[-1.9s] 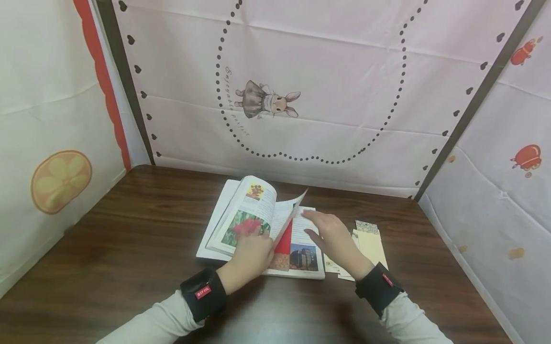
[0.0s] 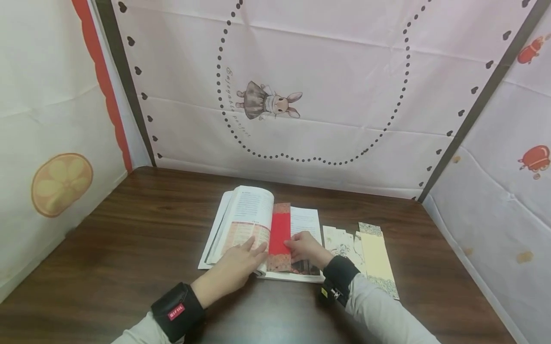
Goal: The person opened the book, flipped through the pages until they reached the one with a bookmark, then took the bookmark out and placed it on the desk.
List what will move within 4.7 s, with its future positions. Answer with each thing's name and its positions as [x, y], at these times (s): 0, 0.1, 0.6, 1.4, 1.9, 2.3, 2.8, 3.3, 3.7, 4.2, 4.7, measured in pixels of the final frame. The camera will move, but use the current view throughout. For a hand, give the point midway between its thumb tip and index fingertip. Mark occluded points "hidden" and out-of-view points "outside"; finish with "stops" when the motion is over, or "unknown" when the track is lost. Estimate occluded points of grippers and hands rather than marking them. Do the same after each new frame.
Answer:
red bookmark with patterned ends: [280, 236] [280, 236] [294, 234] [374, 252] [381, 258] [378, 255] stops
left hand: [250, 259] [251, 259] [253, 258] [255, 256] [255, 255] [254, 256] [254, 258] [259, 263] [261, 251] [249, 216] unknown
right hand: [274, 246] [274, 246] [291, 244] [368, 261] [377, 264] [322, 253] [301, 266] [292, 234] [283, 225] [296, 266] [297, 267]

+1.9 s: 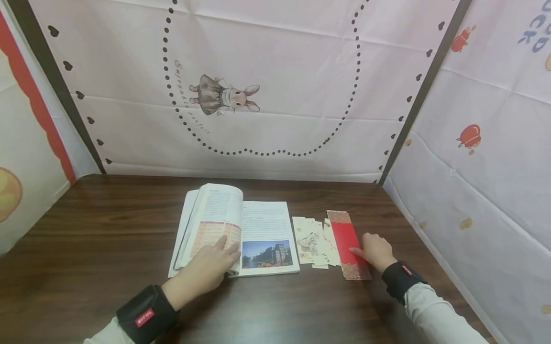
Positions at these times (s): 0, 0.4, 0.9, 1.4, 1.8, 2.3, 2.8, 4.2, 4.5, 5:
left hand: [223, 257] [222, 258] [223, 260] [228, 265] [228, 252] [212, 218] unknown
right hand: [345, 249] [292, 246] [271, 262] [259, 231] [249, 223] [266, 262] [267, 263] [255, 225] [265, 252] [268, 261]

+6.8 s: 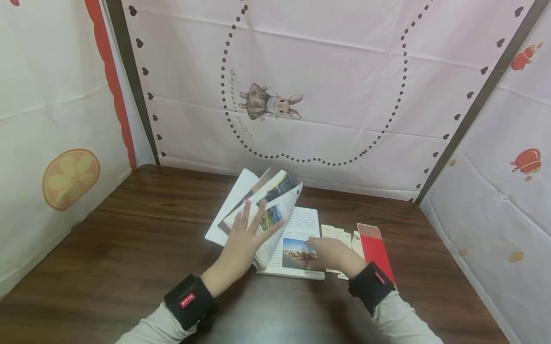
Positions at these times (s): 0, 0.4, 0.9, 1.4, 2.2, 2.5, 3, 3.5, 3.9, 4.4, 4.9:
left hand: [255, 229] [256, 247] [252, 246] [259, 250] [253, 240] [248, 233] [250, 235] [249, 242] [257, 248] [262, 248] [253, 232]
right hand: [294, 253] [299, 266] [299, 265] [292, 237] [290, 227] [292, 250] [294, 260] [298, 259] [294, 238] [279, 227] [292, 247]

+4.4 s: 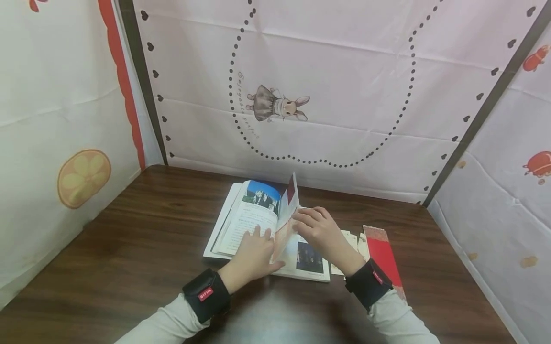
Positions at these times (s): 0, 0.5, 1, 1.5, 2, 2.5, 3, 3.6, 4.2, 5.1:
pale blue bookmark with white ends: hidden [289, 240] [289, 240] [289, 240] [287, 238] [291, 236] [347, 244] [383, 260] [380, 252] [380, 252]
left hand: [268, 248] [259, 232] [251, 223] [257, 254] [248, 253] [249, 253] [252, 251] [252, 251] [253, 253] [272, 252]
right hand: [285, 228] [298, 248] [298, 262] [294, 251] [285, 240] [290, 241] [346, 249] [383, 262] [296, 263] [289, 237]

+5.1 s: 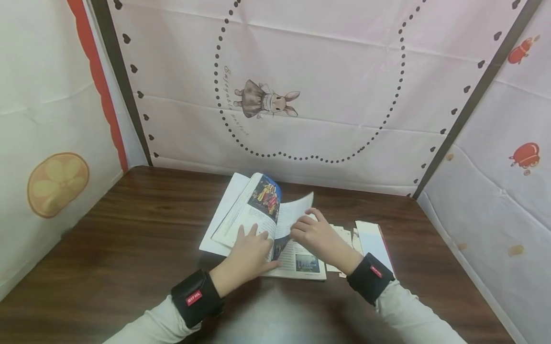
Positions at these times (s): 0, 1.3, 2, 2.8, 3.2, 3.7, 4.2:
left hand: [265, 254] [246, 220] [246, 238] [267, 253] [265, 246] [248, 220] [260, 245]
right hand: [283, 238] [296, 257] [296, 262] [295, 245] [280, 234] [291, 254] [296, 264]

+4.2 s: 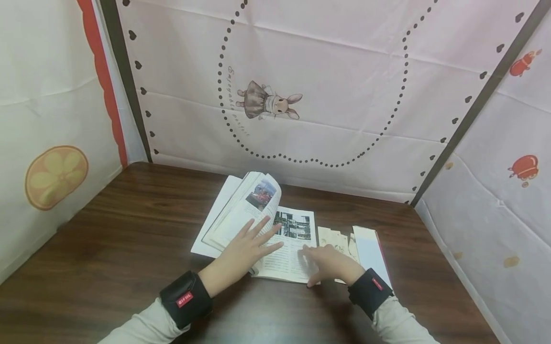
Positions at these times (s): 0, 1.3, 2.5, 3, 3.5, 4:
left hand: [257, 246] [268, 247] [246, 236] [249, 248] [258, 252] [258, 245]
right hand: [292, 266] [283, 229] [290, 266] [290, 264] [280, 238] [286, 229]

